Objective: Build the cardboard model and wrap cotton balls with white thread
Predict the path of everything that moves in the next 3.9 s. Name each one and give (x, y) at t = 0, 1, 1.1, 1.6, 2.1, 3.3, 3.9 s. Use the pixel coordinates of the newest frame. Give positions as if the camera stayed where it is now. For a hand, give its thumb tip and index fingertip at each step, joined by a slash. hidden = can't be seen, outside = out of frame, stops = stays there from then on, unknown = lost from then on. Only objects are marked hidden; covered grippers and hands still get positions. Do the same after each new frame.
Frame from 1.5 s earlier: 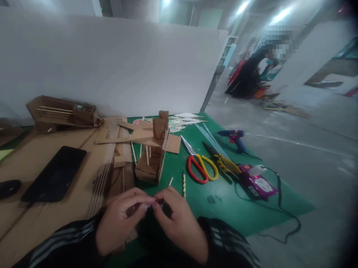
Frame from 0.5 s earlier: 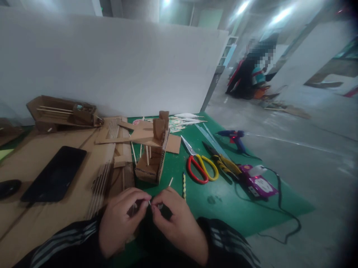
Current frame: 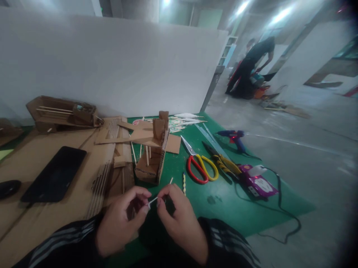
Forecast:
cotton ball with white thread: hidden (142, 214) (142, 214) (140, 213) (139, 212) (161, 213) (161, 213)
left hand: (147, 205)/(151, 197) (139, 190)/(140, 195) (136, 187)/(137, 191) (126, 182)/(124, 181) (114, 240)/(133, 223) (139, 204)/(140, 206) (152, 194)/(142, 196)
right hand: (163, 199)/(159, 201) (154, 206)/(150, 213) (155, 207)/(151, 214) (160, 202)/(159, 213) (158, 201)/(157, 210) (170, 201)/(167, 209) (193, 172)/(193, 167)

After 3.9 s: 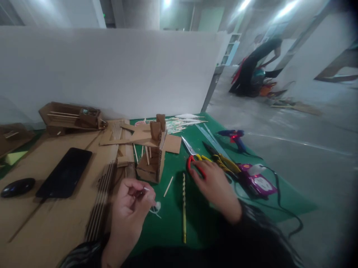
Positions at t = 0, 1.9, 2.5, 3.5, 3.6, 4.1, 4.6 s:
scissors with red and yellow handles: (196, 158) (216, 254) (230, 244) (205, 171) stops
cotton ball with white thread: (158, 206) hidden hidden hidden hidden (152, 216) (157, 211)
left hand: (150, 189)/(141, 192) (169, 230)/(173, 215) (164, 225)/(169, 209) (166, 218)/(172, 199) (164, 217)/(171, 198) (156, 208)/(155, 185) (142, 197)/(143, 181)
right hand: (191, 171)/(191, 166) outside/(221, 267) (230, 264)/(244, 255) (162, 215)/(155, 210) (160, 207)/(156, 206) (183, 195)/(179, 196) (260, 169)/(257, 168)

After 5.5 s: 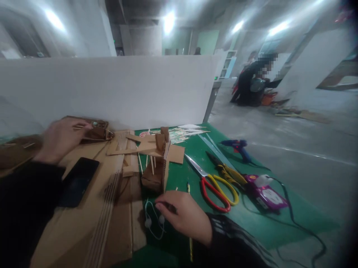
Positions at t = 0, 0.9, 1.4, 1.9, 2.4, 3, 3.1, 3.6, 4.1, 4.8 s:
scissors with red and yellow handles: (211, 182) (211, 182) (211, 182) (211, 182) (211, 182) (211, 182) (211, 182) (211, 182) (207, 179) (233, 212)
cotton ball with white thread: (162, 220) (160, 217) (176, 201) (190, 186) (206, 174) (200, 164) (199, 163) (179, 184) stops
cotton ball with white thread: (148, 223) (148, 223) (148, 223) (148, 221) (167, 209) (174, 207) (176, 206) (146, 204) (154, 200) (162, 208)
left hand: (91, 128)/(89, 129) (119, 187)/(114, 182) (150, 234)/(151, 210) (151, 224)/(148, 213) (172, 216)/(169, 206) (181, 205)/(181, 207) (178, 207)/(179, 211) (156, 209)/(159, 223) (159, 204)/(160, 224) (160, 200)/(147, 198)
right hand: (159, 206)/(155, 208) (161, 216)/(158, 214) (162, 232)/(161, 221) (190, 188)/(192, 188) (209, 173)/(212, 174) (202, 161)/(205, 161) (200, 162)/(203, 162) (180, 185)/(181, 182) (214, 188)/(213, 183) (243, 240)/(225, 207)

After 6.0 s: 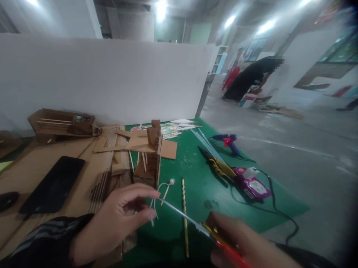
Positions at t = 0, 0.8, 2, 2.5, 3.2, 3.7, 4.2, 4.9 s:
scissors with red and yellow handles: hidden (208, 234) (208, 179) (210, 180) (211, 184) stops
cotton ball with white thread: (172, 182) (172, 182) (172, 182) (172, 182) (171, 183) (170, 185) (178, 177) (175, 178)
cotton ball with white thread: (152, 214) (153, 217) (138, 211) (138, 211) (152, 195) (162, 208) (139, 212) (143, 219)
left hand: (155, 210)/(161, 198) (157, 214)/(163, 201) (85, 113)/(82, 113) (81, 114)/(78, 112) (155, 209)/(157, 209) (156, 205)/(157, 208) (143, 197)/(144, 194) (151, 200)/(152, 206)

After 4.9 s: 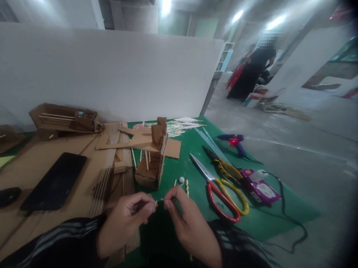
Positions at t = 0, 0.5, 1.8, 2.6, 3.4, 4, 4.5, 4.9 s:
cotton ball with white thread: (182, 181) (181, 181) (181, 181) (181, 182) (181, 182) (181, 182) (180, 183) (178, 187)
cotton ball with white thread: (146, 220) (154, 203) hidden hidden (153, 205) (153, 205) (151, 214) (150, 222)
left hand: (155, 202)/(156, 208) (156, 204)/(158, 201) (150, 206)/(153, 212) (154, 204)/(152, 194) (153, 203)/(153, 204) (151, 203)/(149, 208) stops
right hand: (169, 199)/(166, 204) (161, 202)/(158, 201) (158, 200)/(157, 213) (159, 208)/(153, 206) (161, 204)/(156, 207) (163, 201)/(160, 206) (159, 204)/(156, 212) (160, 204)/(156, 211)

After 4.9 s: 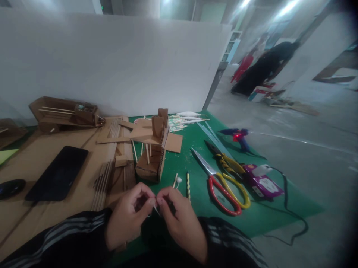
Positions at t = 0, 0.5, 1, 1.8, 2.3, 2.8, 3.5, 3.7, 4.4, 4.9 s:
cotton ball with white thread: (151, 213) hidden hidden hidden hidden (150, 210) (152, 209) (152, 208) (153, 206) (153, 204)
left hand: (154, 196)/(153, 201) (156, 200)/(158, 203) (151, 197)/(157, 199) (152, 199)/(152, 201) (153, 198)/(159, 194) (151, 201)/(153, 201) (152, 200)/(155, 201) (151, 198)/(152, 202) (154, 194)/(154, 199) (154, 194)/(154, 199)
right hand: (161, 197)/(157, 203) (164, 195)/(160, 198) (155, 198)/(155, 200) (157, 199)/(158, 206) stops

